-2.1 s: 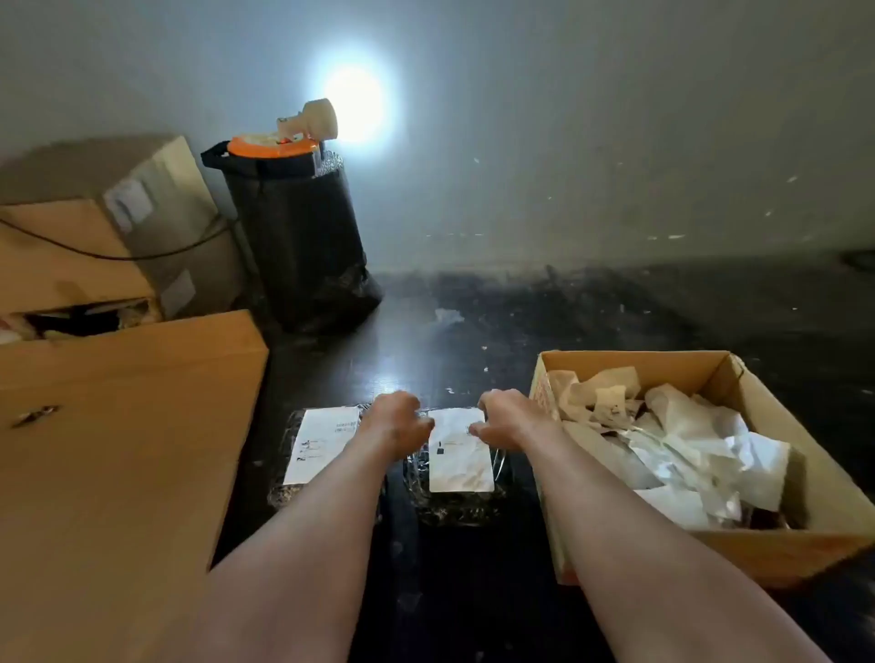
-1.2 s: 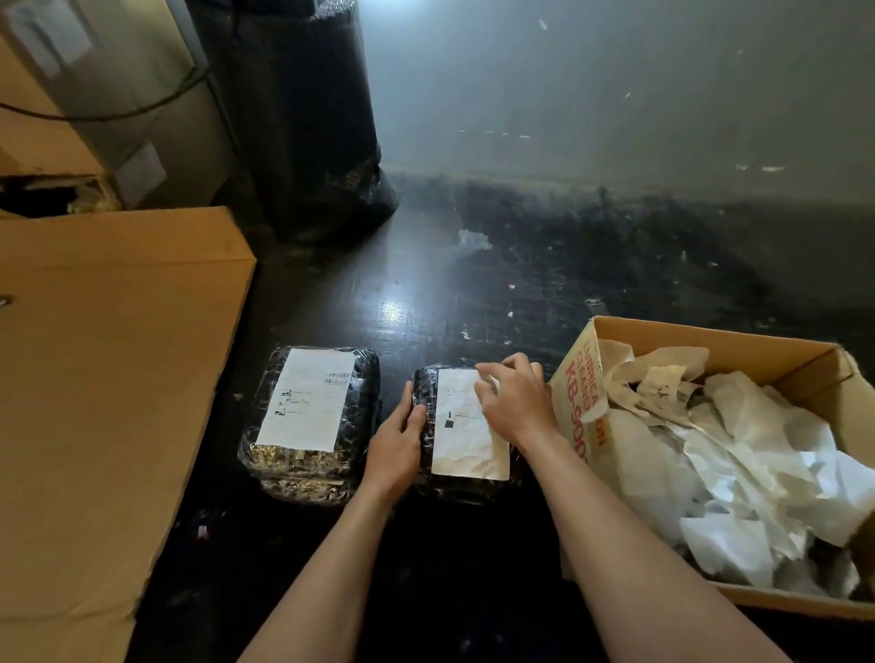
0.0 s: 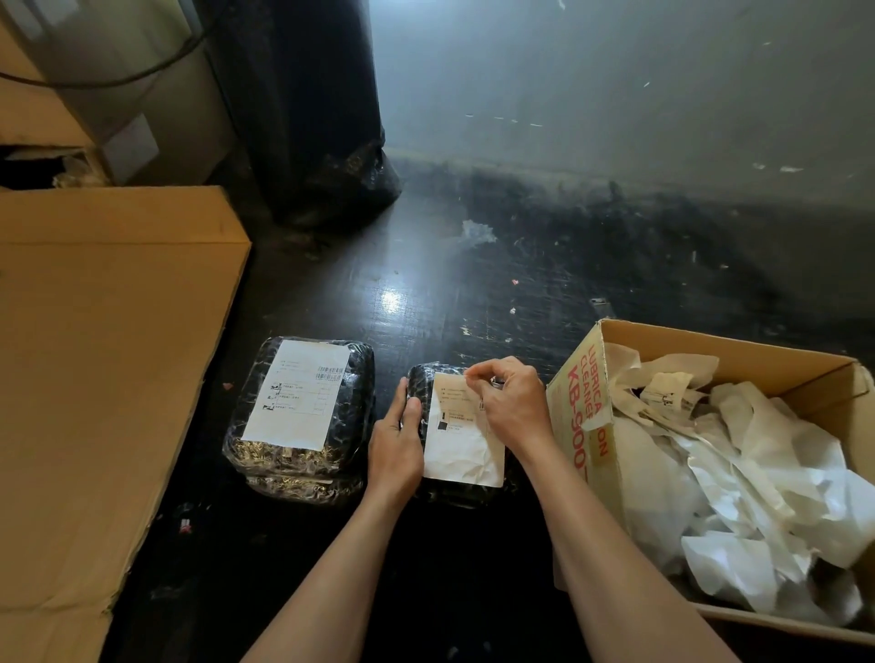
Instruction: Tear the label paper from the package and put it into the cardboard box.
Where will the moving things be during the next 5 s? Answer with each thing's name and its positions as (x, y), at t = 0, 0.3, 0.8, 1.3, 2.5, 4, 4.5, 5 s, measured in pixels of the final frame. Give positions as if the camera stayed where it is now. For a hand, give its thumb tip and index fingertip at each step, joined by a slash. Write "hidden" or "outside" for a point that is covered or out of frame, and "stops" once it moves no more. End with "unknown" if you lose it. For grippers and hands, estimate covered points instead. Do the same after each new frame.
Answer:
white shipping label: (463, 431) (463, 431) (465, 433) (467, 434) (469, 447) (480, 457) (480, 465) (485, 480)
left hand: (414, 397)/(405, 376) (413, 396)/(404, 375) (421, 396)/(409, 375) (426, 404)/(407, 372) (424, 421)/(402, 391) (429, 428)/(404, 398) stops
right hand: (467, 376)/(464, 374) (462, 377)/(460, 375) (467, 377)/(463, 375) (464, 381)/(461, 377) (468, 393)/(463, 390) (481, 405)/(477, 400) (474, 409)/(472, 406) (481, 419)/(474, 414)

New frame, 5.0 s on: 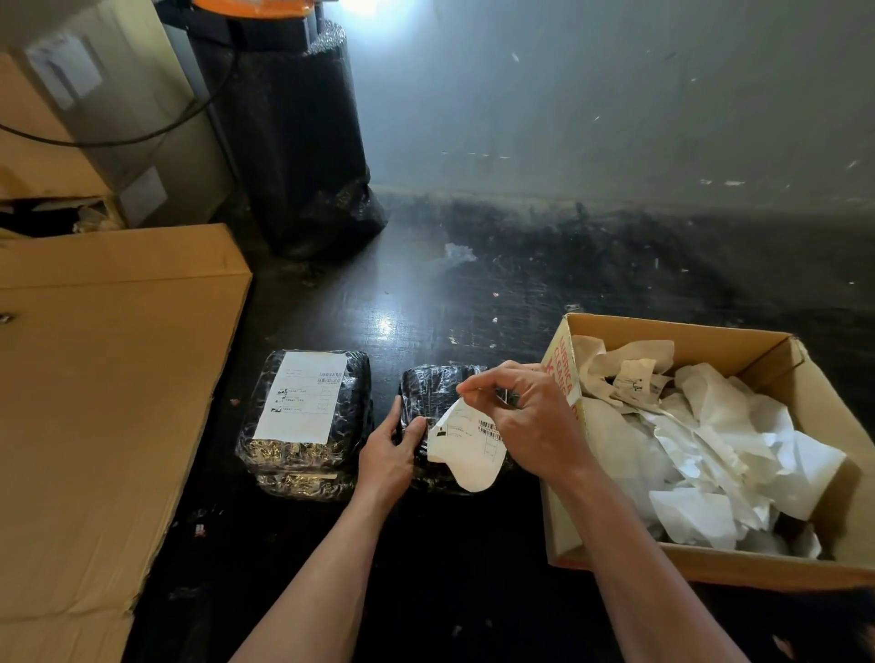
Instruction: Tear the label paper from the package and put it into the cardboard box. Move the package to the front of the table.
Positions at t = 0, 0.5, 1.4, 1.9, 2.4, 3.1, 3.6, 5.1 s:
black plastic-wrapped package: (455, 421) (455, 421) (455, 421) (455, 421) (455, 421) (455, 421) (455, 421) (453, 439)
white shipping label: (469, 442) (496, 358) (685, 387) (645, 380) (628, 346) (630, 347) (639, 348) (640, 342)
left hand: (424, 416)/(400, 393) (423, 416)/(397, 397) (591, 414)/(559, 369) (595, 417)/(581, 377) (596, 424)/(581, 382) (593, 424)/(578, 383) (603, 420)/(582, 377) (387, 577)/(373, 525)
right hand: (464, 393)/(457, 387) (515, 328)/(507, 307) (756, 382)/(748, 360) (720, 366)/(717, 359) (684, 360)/(690, 354) (708, 357)/(705, 349) (700, 362)/(701, 349) (465, 478)/(509, 435)

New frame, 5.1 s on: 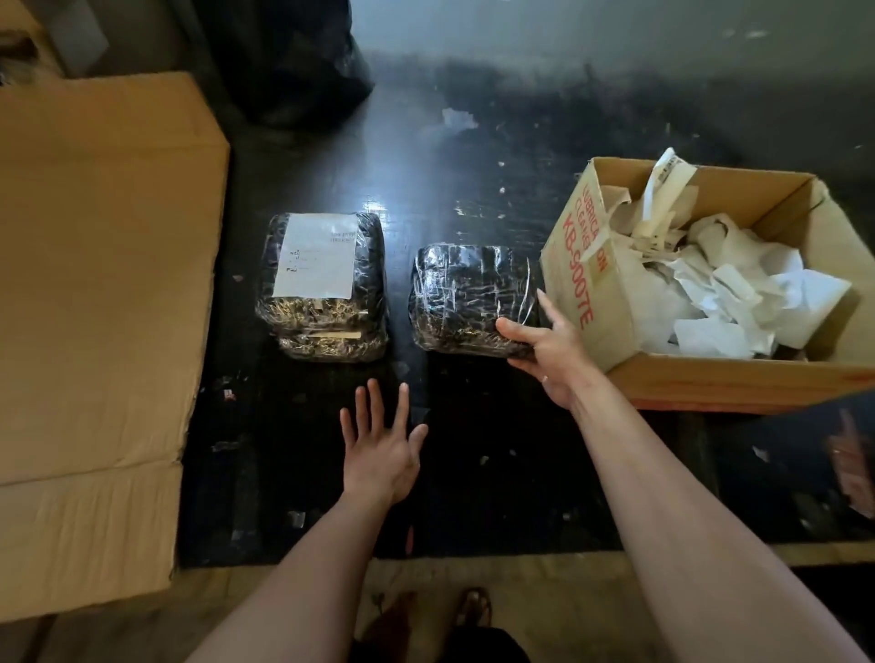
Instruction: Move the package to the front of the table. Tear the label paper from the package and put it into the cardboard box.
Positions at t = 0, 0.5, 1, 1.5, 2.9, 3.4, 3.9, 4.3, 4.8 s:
black plastic-wrapped package: (473, 298) (501, 426) (491, 440) stops
left hand: (419, 422)/(400, 382) (403, 429)/(390, 390) (405, 429)/(393, 393) (439, 339)/(433, 314) (436, 273)/(421, 256) stops
right hand: (493, 325)/(531, 289) (529, 460)/(565, 406) (530, 470)/(563, 416) (498, 331)/(512, 308) (490, 250)/(481, 252) (474, 249)/(470, 250) (477, 238)/(473, 232) (478, 248)/(470, 234) (489, 255)/(493, 249)

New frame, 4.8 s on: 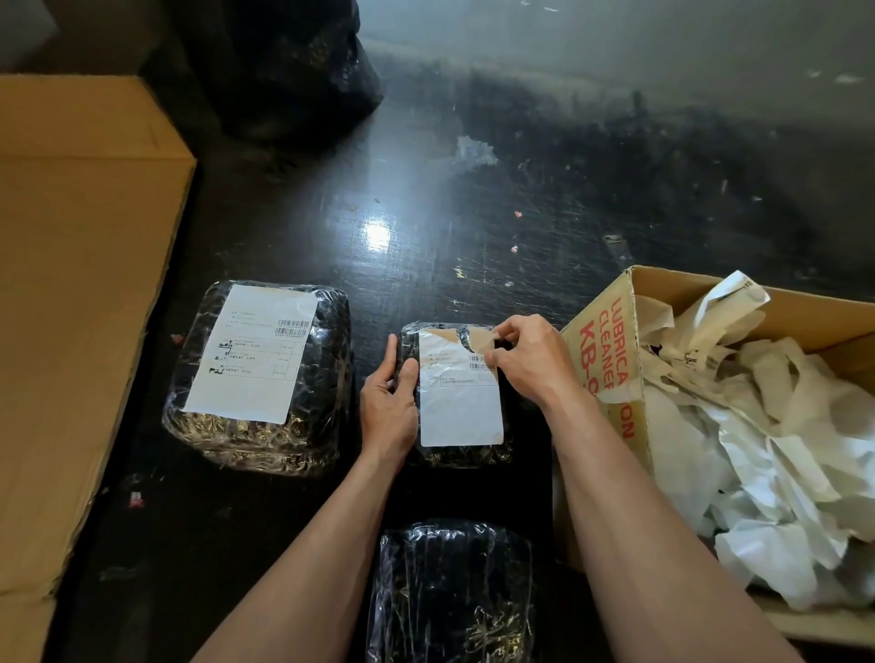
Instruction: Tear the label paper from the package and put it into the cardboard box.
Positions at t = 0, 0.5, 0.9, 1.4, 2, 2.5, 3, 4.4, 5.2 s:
small torn white label scrap: hidden hidden hidden hidden hidden hidden hidden (489, 419) (528, 412)
left hand: (415, 361)/(395, 334) (414, 359)/(392, 336) (416, 362)/(397, 337) (419, 354)/(395, 328) (413, 355)/(391, 333) (428, 359)/(399, 335) (428, 356)/(395, 333) (426, 385)/(398, 353) (433, 388)/(409, 354)
right hand: (483, 350)/(490, 339) (494, 352)/(492, 345) (494, 359)/(485, 357) (494, 356)/(487, 353) (492, 370)/(477, 367) (489, 360)/(477, 362) (486, 373)/(472, 371) (491, 390)/(488, 388) (559, 391)/(556, 398)

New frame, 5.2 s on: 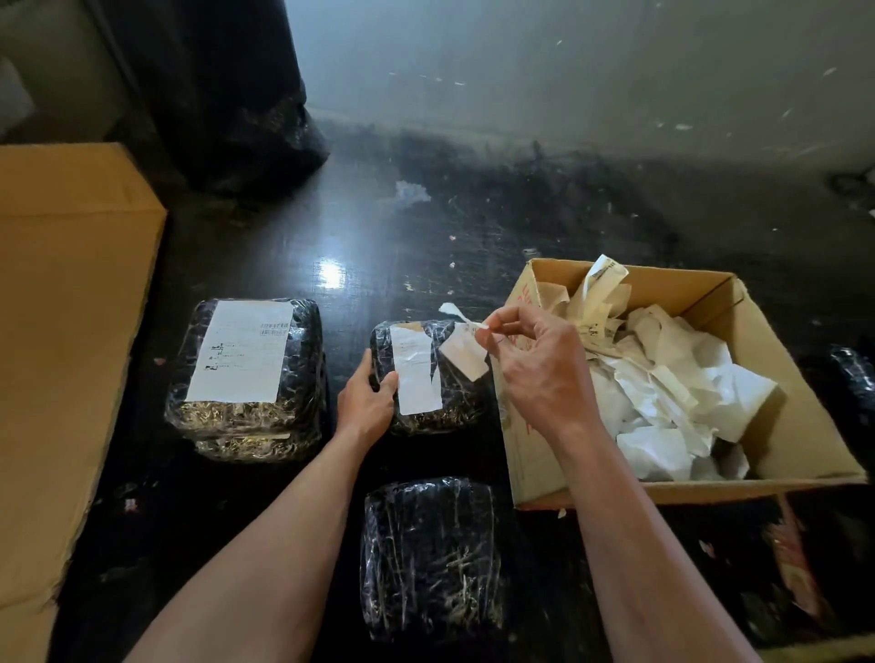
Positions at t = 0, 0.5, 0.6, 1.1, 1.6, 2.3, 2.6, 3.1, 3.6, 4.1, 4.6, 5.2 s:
small torn white label scrap: (465, 347) (613, 337) (639, 341) (632, 380) (612, 365) (598, 352) (607, 345) (603, 353) (595, 345) (595, 345) hidden hidden
left hand: (396, 372)/(374, 350) (518, 376)/(511, 356) (560, 370)/(540, 345) (582, 377)/(568, 331) (574, 380)/(559, 333) (571, 383)/(548, 340) (572, 385)/(551, 342) (573, 382)/(554, 339) (579, 380)/(554, 339) (413, 373)/(404, 356) (383, 356)/(367, 334) (385, 347)/(372, 323)
right hand: (484, 331)/(482, 333) (642, 332)/(636, 326) (679, 340)/(671, 337) (668, 381)/(666, 375) (648, 354)/(645, 352) (632, 360)/(627, 348) (628, 370)/(637, 353) (641, 355)/(658, 355) (625, 369)/(626, 342) (470, 348)/(470, 329) (430, 338)/(425, 318) (405, 320)/(403, 325)

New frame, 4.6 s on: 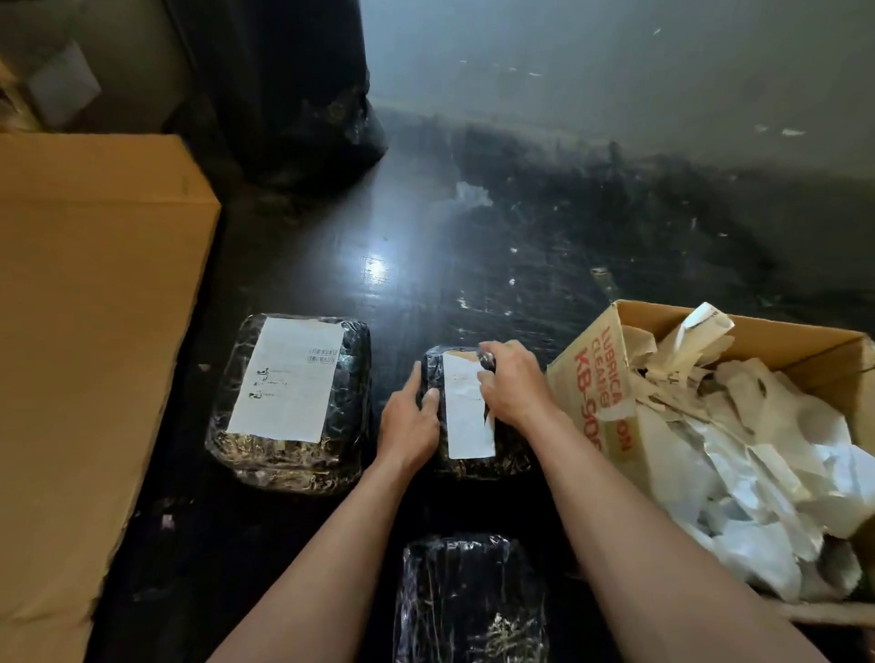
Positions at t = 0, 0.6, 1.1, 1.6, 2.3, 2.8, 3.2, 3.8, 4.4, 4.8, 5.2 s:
white shipping label with brown top edge: (468, 405) (463, 402) (463, 406) (465, 406) (463, 409) (462, 413) (466, 417) (476, 420) (476, 419) (495, 405) (525, 351)
left hand: (433, 387)/(416, 359) (435, 376)/(422, 346) (435, 373)/(423, 345) (438, 374)/(426, 347) (437, 370)/(425, 346) (437, 371)/(423, 347) (438, 370)/(424, 347) (442, 367)/(427, 342) (445, 400)/(430, 360) stops
right hand: (485, 373)/(480, 348) (459, 348)/(456, 353) (462, 356)/(460, 360) (467, 365)/(471, 321) (468, 364)/(467, 361) (472, 374)/(467, 369) (489, 384)/(482, 381) (506, 385)/(498, 384) (500, 377)/(493, 379) (531, 358)/(520, 364) (550, 295)/(541, 300)

